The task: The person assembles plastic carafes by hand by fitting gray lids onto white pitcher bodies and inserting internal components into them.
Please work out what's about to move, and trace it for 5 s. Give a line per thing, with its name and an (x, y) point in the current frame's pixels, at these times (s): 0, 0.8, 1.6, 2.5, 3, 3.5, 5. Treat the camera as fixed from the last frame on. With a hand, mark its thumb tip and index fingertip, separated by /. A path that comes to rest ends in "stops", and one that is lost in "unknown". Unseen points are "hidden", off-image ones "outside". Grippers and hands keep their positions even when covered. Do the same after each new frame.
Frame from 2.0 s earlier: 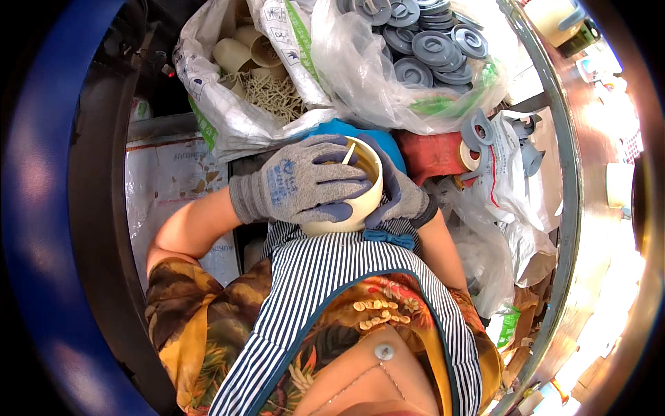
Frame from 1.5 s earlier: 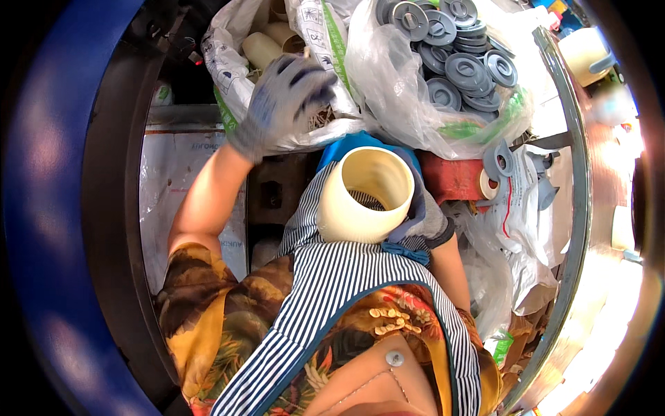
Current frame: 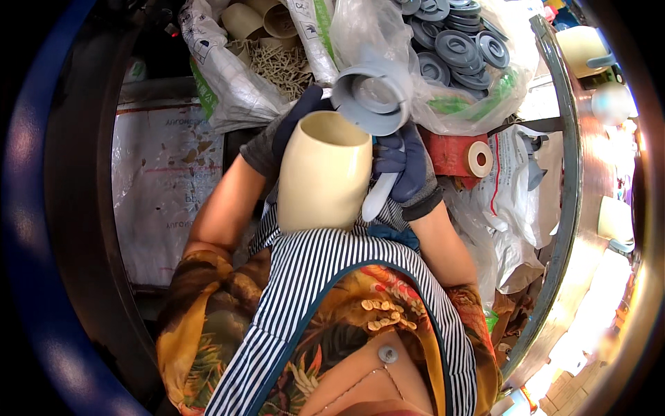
cream plastic pitcher body: (325, 174) (331, 172) (331, 176) (455, 132) (487, 136) (469, 147) (351, 100)
gray pitcher top with handle: (372, 98) (357, 99) (356, 109) (476, 65) (489, 81) (502, 133) (268, 116)
round wooden block with hole: (479, 158) (479, 158) (479, 158) (481, 151) (516, 188) (618, 209) hidden
left hand: (330, 110)/(349, 90) (318, 82)/(356, 96) (355, 112)/(360, 97) (461, 97)/(450, 53) (481, 99)/(476, 76) (482, 156)/(499, 104) (266, 101)/(260, 85)
right hand: (408, 113)/(394, 123) (403, 96)/(392, 97) (389, 117)/(391, 102) (456, 146)/(473, 138) (506, 183)/(518, 178) (595, 190)/(614, 183) (459, 51)/(480, 54)

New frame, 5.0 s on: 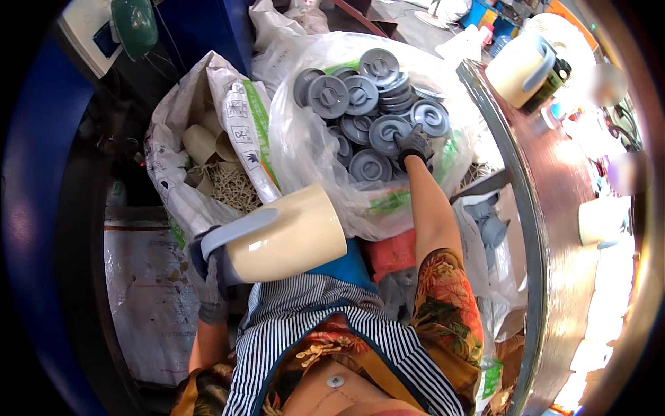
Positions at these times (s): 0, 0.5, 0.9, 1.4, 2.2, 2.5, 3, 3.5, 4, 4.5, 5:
cream plastic pitcher body: (286, 235) (289, 239) (283, 231) (272, 233) (290, 273) (301, 268) (527, 404) hidden hidden hidden hidden
gray pitcher top with handle: (220, 260) (228, 257) (221, 262) (208, 287) (210, 289) (220, 294) (608, 308) hidden hidden hidden hidden
gray round base disc: (390, 134) (366, 190) (359, 194) (361, 191) (355, 311) (367, 285) hidden hidden hidden hidden hidden
gray pitcher top with handle: hidden hidden hidden hidden hidden hidden hidden hidden (405, 332) (371, 297) (446, 231)
left hand: (213, 252)/(209, 234) (224, 251)/(218, 235) (220, 254)/(215, 238) (220, 277)/(194, 256) (208, 263)/(208, 245) (226, 293)/(220, 265) (326, 305)/(336, 230) (331, 277)/(337, 255) (323, 292)/(328, 268) (366, 295)/(363, 270) (301, 230)/(308, 211)
right hand: (396, 133)/(417, 127) (369, 221)/(374, 199) (354, 224)/(361, 202) (349, 206)/(361, 176) (344, 350)/(349, 272) (373, 280)/(370, 243) (582, 345)/(569, 333) (459, 309)/(472, 300) (407, 334)/(417, 329) (406, 302)/(398, 278) (435, 273)/(440, 260)

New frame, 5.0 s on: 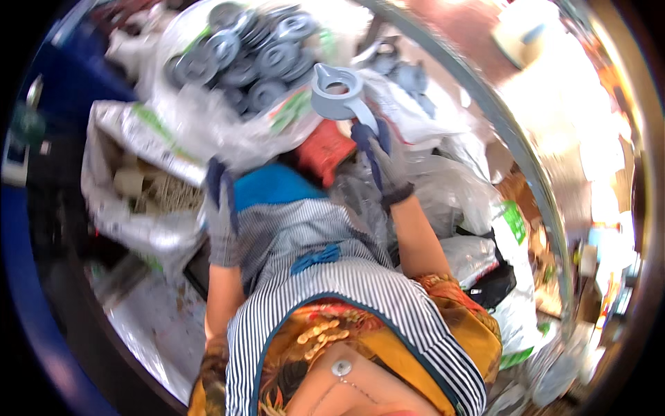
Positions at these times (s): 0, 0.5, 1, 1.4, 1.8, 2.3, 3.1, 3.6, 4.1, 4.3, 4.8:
gray pitcher top with handle: (338, 94) (338, 98) (353, 98) (327, 105) (327, 105) (327, 105) (327, 105) (327, 105) (327, 105) (327, 105) (349, 93)
cream plastic pitcher body: hidden hidden hidden (138, 330) (138, 330) (147, 288) (175, 275) (175, 258) (179, 258) (190, 256) (212, 265)
cream plastic sprue: hidden hidden hidden hidden hidden hidden (208, 224) (206, 238) (137, 197) hidden hidden
left hand: (215, 180)/(216, 163) (221, 177)/(212, 165) (170, 230)/(153, 236) (148, 308)/(156, 336) (167, 281)/(165, 298) (156, 304)/(153, 295) (238, 273)/(232, 241) (233, 273)/(225, 248) (168, 206)/(158, 192) (193, 204)/(218, 185) (225, 207)/(227, 184)
right hand: (357, 135)/(357, 123) (342, 121)/(360, 113) (364, 119)/(381, 107) (333, 113)/(345, 93) (311, 130)/(312, 111) (286, 157)/(278, 134) (282, 254)/(222, 190) (293, 253)/(230, 188) (275, 238)/(229, 176) (284, 230)/(236, 195) (358, 110)/(373, 93)

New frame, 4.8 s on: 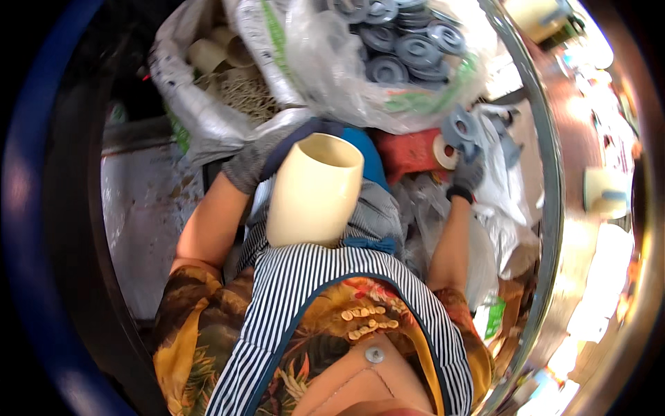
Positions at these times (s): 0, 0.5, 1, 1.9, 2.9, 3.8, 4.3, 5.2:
round wooden block with hole: (446, 152) (446, 152) (446, 152) (436, 135) (488, 176) (476, 175) (449, 129) (449, 129)
gray pitcher top with handle: (460, 128) (329, 115) (317, 117) (292, 136) (464, 103) (486, 118) (207, 143) (222, 153)
cream plastic pitcher body: (315, 191) (283, 190) (272, 189) (302, 183) (462, 123) (346, 108) (289, 108) (283, 99)
left hand: (317, 140)/(332, 121) (304, 126)/(317, 114) (284, 107)/(316, 117) (278, 136)/(293, 132) (454, 133)/(447, 73) (490, 147)/(489, 121) (206, 138)/(200, 119) (215, 141)/(212, 129)
right hand: (458, 146)/(477, 143) (377, 118)/(366, 117) (355, 114)/(353, 125) (416, 126)/(437, 114) (493, 169)/(499, 163) (497, 179)/(494, 169) (405, 74)/(416, 70) (366, 62)/(357, 66)

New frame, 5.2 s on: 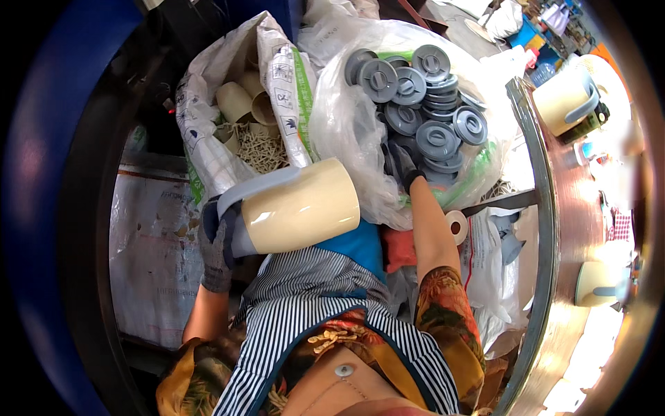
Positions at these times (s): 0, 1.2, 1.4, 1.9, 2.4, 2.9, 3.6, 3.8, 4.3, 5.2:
gray pitcher top with handle: (235, 227) (224, 263) (237, 270) (609, 322) hidden hidden hidden hidden hidden hidden
cream plastic pitcher body: (301, 206) (319, 285) (338, 275) (554, 347) hidden hidden hidden hidden (605, 274) (605, 274)
gray round base disc: (403, 152) (406, 314) (420, 295) hidden hidden hidden hidden hidden hidden hidden
gray pitcher top with handle: hidden hidden hidden hidden hidden hidden (408, 351) (448, 322) (361, 257) (442, 211)
left hand: (230, 216)/(229, 200) (221, 211)/(246, 223) (236, 263)/(244, 223) (427, 372)/(487, 227) (380, 275)/(392, 242) (352, 257)/(358, 235) (343, 270)/(355, 250) (369, 283)/(383, 263) (350, 243)/(366, 215) (334, 228)/(333, 201)
right hand: (390, 143)/(381, 143) (353, 367)/(403, 286) (406, 329)/(423, 259) (565, 366)/(558, 360) (542, 325)/(559, 326) (355, 381)/(358, 370) (408, 353)/(425, 353) (427, 334)/(469, 330) (401, 301)/(441, 284) (447, 223)/(440, 220)

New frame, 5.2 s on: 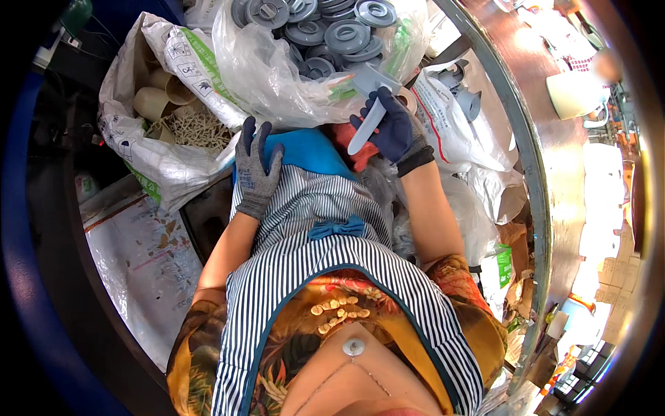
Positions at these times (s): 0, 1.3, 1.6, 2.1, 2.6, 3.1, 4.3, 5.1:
gray pitcher top with handle: (372, 85) (536, 21) (389, 27) (338, 60) (333, 46) (465, 65) (485, 114) (485, 114)
cream plastic pitcher body: hidden (140, 212) (140, 212) (140, 212) (140, 212) (140, 212) (281, 155) (246, 189)
left hand: (279, 150)/(266, 126) (275, 150)/(264, 128) (284, 140)/(277, 117) (335, 125)/(336, 110) (350, 142)/(341, 112) (155, 190)/(143, 186) (222, 207)/(201, 169) (263, 236)/(262, 209)
right hand: (383, 93)/(375, 94) (553, 37)/(541, 30) (419, 26)/(405, 27) (343, 69)/(333, 57) (364, 78)/(357, 60) (474, 114)/(475, 103) (312, 225)/(306, 107) (293, 236)/(275, 148)

